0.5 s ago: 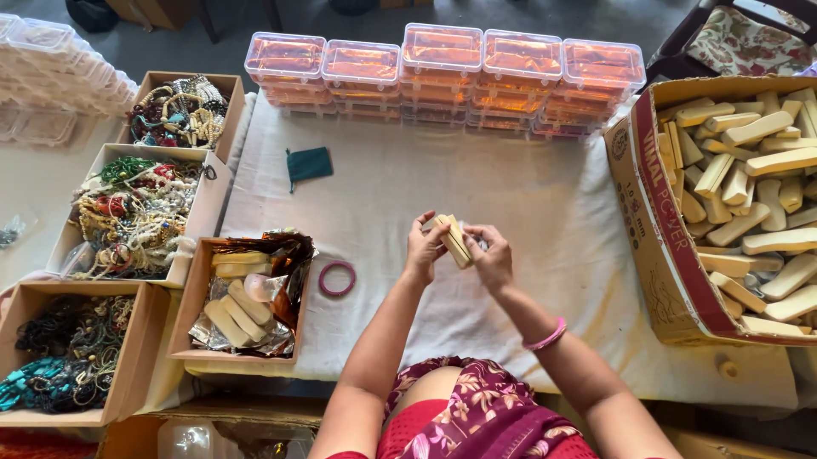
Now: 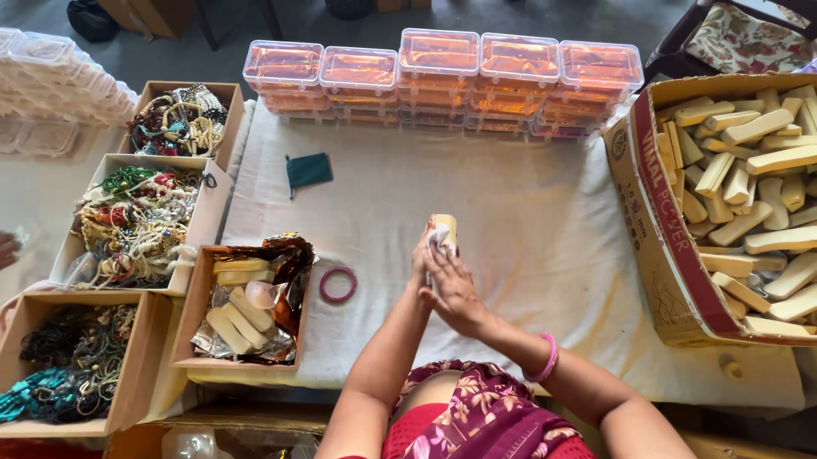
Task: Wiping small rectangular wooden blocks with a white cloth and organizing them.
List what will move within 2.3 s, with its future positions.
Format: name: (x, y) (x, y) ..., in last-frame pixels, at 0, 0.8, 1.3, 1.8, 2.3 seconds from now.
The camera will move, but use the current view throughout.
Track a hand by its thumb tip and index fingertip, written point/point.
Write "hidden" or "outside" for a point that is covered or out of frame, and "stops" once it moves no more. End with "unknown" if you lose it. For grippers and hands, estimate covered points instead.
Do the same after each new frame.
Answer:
pale wooden block: (444, 235) (452, 237) (469, 237) (443, 242) (458, 241)
white cloth: (438, 242) (464, 236) (461, 240) (458, 243) (474, 255)
left hand: (433, 230)/(447, 224) (442, 233)/(450, 229) (472, 248)/(471, 222) (430, 231)/(441, 223) (447, 240)/(443, 224)
right hand: (429, 283)/(432, 251) (451, 263)/(458, 239) (480, 237)/(456, 237) (443, 265)/(459, 240) (460, 267)/(466, 240)

